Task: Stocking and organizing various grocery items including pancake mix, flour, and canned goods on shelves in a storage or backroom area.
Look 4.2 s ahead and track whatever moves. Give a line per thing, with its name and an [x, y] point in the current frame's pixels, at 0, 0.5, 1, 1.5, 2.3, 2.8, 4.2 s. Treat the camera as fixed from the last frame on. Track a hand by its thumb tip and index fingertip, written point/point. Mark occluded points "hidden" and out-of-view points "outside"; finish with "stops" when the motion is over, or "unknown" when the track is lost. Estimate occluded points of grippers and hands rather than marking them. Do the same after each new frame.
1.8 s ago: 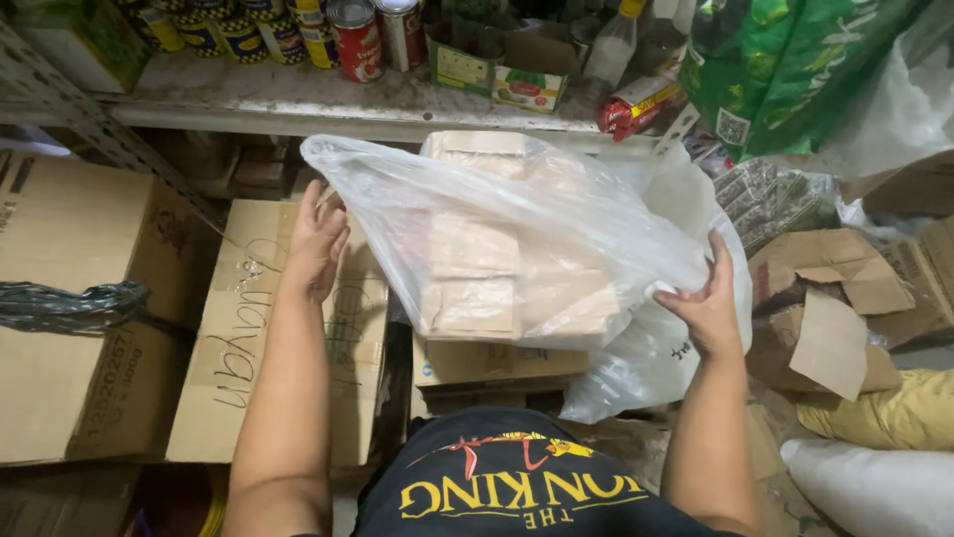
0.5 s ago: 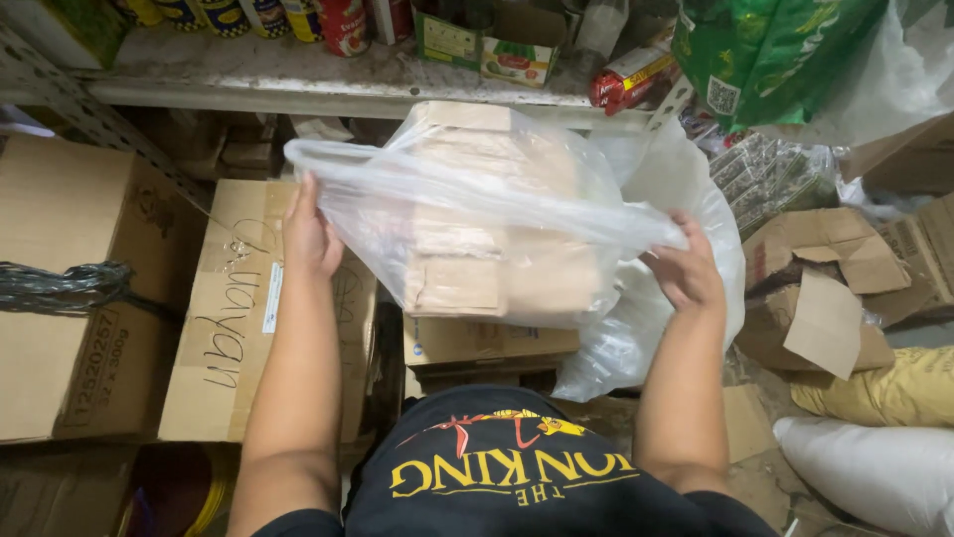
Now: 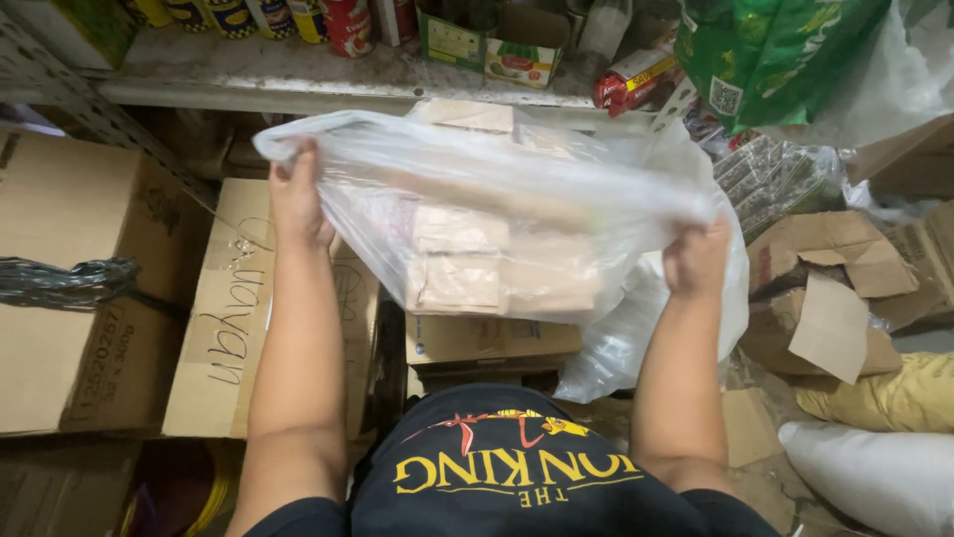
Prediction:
clear plastic bag of brown paper packs and boxes: [496, 212] [498, 211] [499, 207] [493, 207] [481, 211] [481, 217] [479, 226]
left hand: [308, 149]/[302, 137] [326, 127]/[353, 147] [370, 159]/[367, 142] [309, 132]/[350, 147] [476, 176]/[462, 105] [483, 152]/[496, 140] [509, 241]/[513, 200]
right hand: [682, 203]/[678, 191] [770, 191]/[748, 177] [704, 192]/[674, 156] [668, 158]/[655, 165] [522, 155]/[556, 104] [529, 190]/[523, 157] [519, 183]/[539, 175]

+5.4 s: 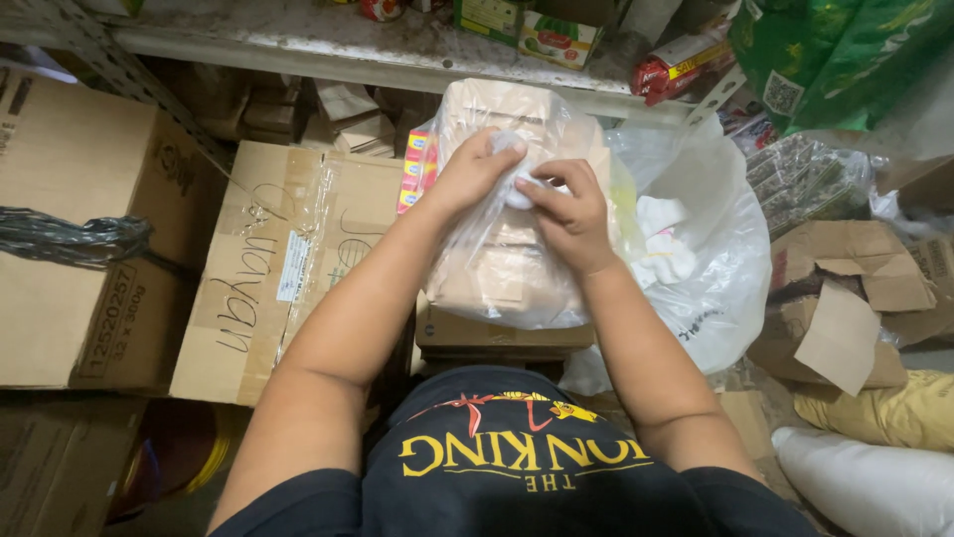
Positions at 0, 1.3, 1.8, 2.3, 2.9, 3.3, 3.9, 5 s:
left hand: [522, 148]/[521, 147] [481, 83]/[494, 113] [495, 96]/[488, 120] [556, 149]/[535, 130] [538, 217]/[549, 191] [543, 211]/[557, 177] [533, 148]/[535, 154] [548, 172]/[545, 177]
right hand: [537, 209]/[519, 183] [589, 213]/[578, 211] [569, 194]/[572, 197] [549, 219]/[588, 170] [570, 238]/[562, 212] [594, 184]/[590, 174] [508, 193]/[526, 172] [540, 251]/[538, 234]

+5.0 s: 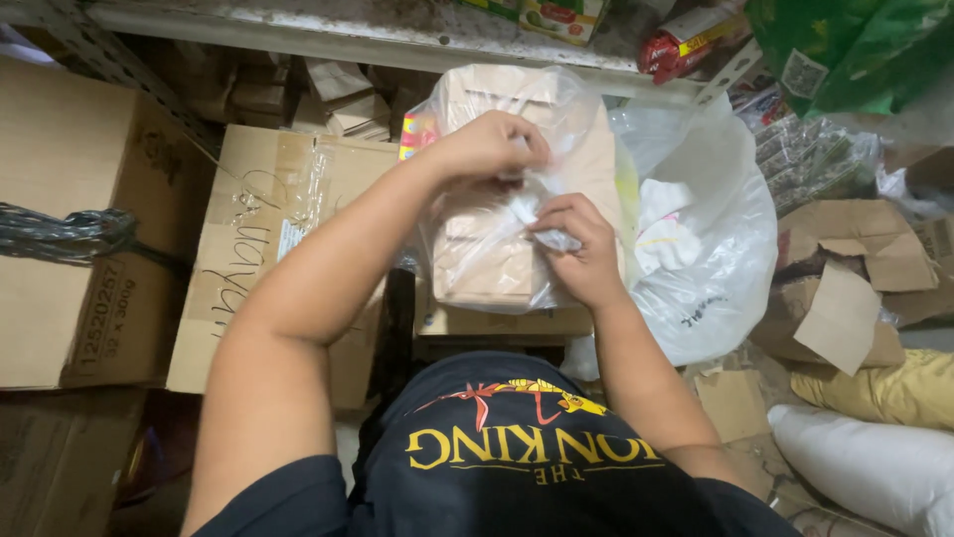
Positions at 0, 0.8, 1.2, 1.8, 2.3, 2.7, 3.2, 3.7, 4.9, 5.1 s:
left hand: [545, 160]/[542, 165] [509, 188]/[483, 194] [530, 171]/[541, 171] [533, 206]/[536, 182] [535, 186]/[534, 162] [534, 187]/[535, 157] [536, 186]/[542, 166] [539, 186]/[536, 171] [514, 197]/[532, 181] [519, 183]/[532, 164]
right hand: [538, 243]/[536, 226] [533, 241]/[535, 227] [541, 251]/[531, 232] [569, 156]/[577, 149] [568, 146]/[577, 142] [565, 144]/[573, 139] [563, 151]/[584, 131] [542, 190]/[561, 173] [533, 200]/[547, 185] [546, 200]/[551, 182]

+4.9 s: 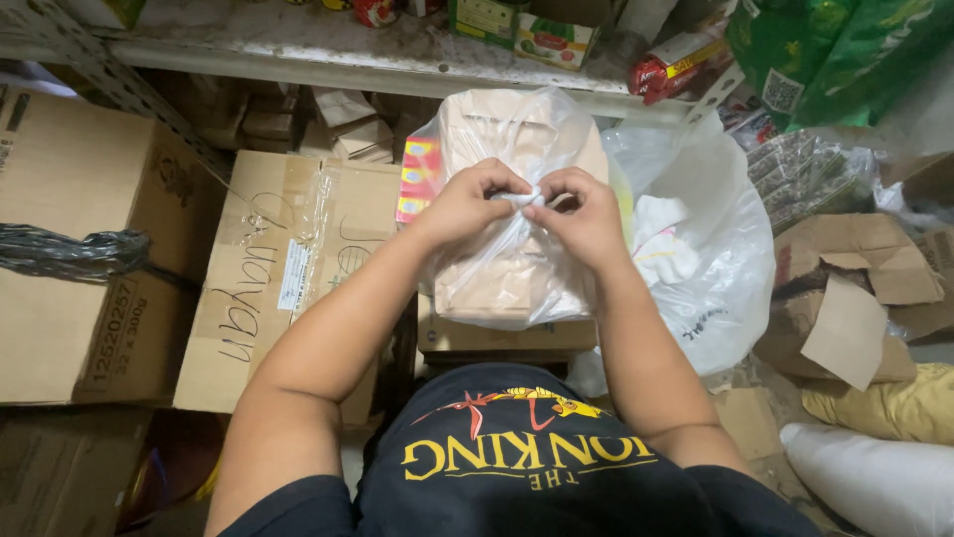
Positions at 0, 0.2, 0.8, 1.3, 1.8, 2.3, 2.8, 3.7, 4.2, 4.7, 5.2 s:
clear plastic bag of brown paper packs and boxes: [511, 206] [515, 206] [517, 207] [513, 204] [512, 207] [496, 214] [485, 217] [526, 195] stops
left hand: [510, 210]/[527, 194] [515, 196]/[527, 178] [496, 193]/[503, 183] [501, 228]/[499, 213] [501, 223]/[501, 207] [412, 231]/[381, 205] [410, 232]/[378, 209] [383, 271]/[354, 248] [80, 415]/[47, 396] outside outside
right hand: [528, 212]/[541, 198] [541, 212]/[545, 196] [547, 232]/[562, 216] [568, 221]/[564, 210] [570, 232]/[573, 204] [614, 256]/[615, 221] [664, 269]/[691, 234] [674, 238]/[687, 221] [373, 302]/[362, 298] outside outside

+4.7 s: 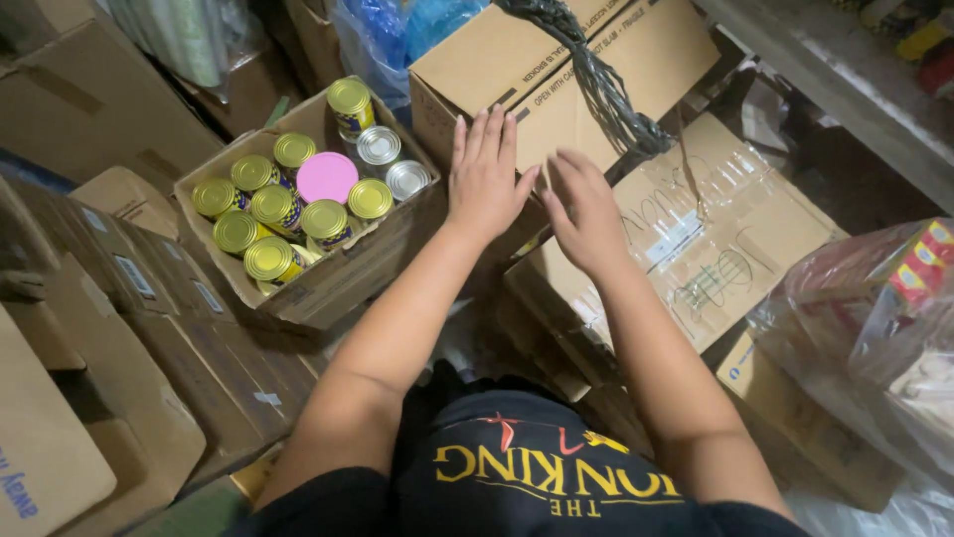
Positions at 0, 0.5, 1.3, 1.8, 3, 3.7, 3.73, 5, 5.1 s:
yellow and blue checkered can: [352, 109] [352, 109] [352, 109] [352, 109] [352, 109] [337, 109] [343, 115] [410, 167] [409, 164]
yellow and blue checkered can: [297, 157] [297, 157] [297, 157] [297, 157] [297, 157] [297, 157] [297, 157] [302, 128] [302, 128]
left hand: [535, 169]/[507, 115] [518, 159]/[499, 113] [526, 109]/[520, 109] [557, 99]/[521, 40] [439, 94]/[428, 48] [367, 128]/[301, 80] [375, 138]/[309, 86] [292, 129]/[255, 124] [271, 128]/[263, 124]
right hand: [548, 195]/[556, 156] [524, 159]/[533, 123] [525, 171]/[534, 128] [526, 178]/[534, 129] [502, 98]/[507, 55] [405, 169]/[406, 126] [407, 162]/[409, 125] [445, 144]/[406, 168] [444, 143]/[405, 170]

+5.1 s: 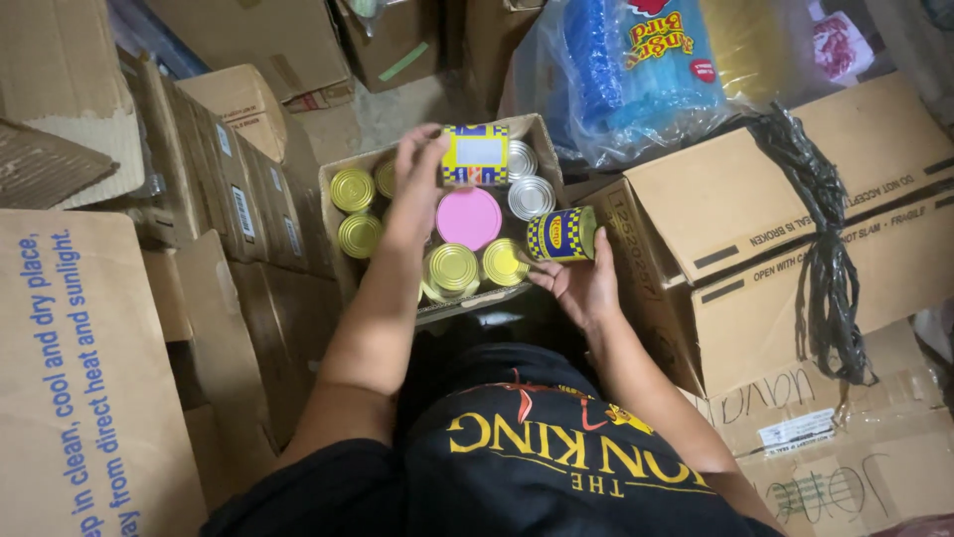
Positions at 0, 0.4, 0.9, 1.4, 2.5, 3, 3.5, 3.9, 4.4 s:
yellow and blue checkered can: [562, 234] [563, 239] [808, 312] outside outside outside stops
yellow and blue checkered can: [474, 154] [481, 201] [657, 210] outside outside outside outside outside outside
left hand: [446, 141]/[434, 127] [448, 173]/[480, 171] [640, 150]/[704, 179] outside outside outside outside outside outside
right hand: [604, 226]/[546, 226] [609, 225]/[556, 223] [755, 360]/[770, 268] outside outside outside outside outside outside

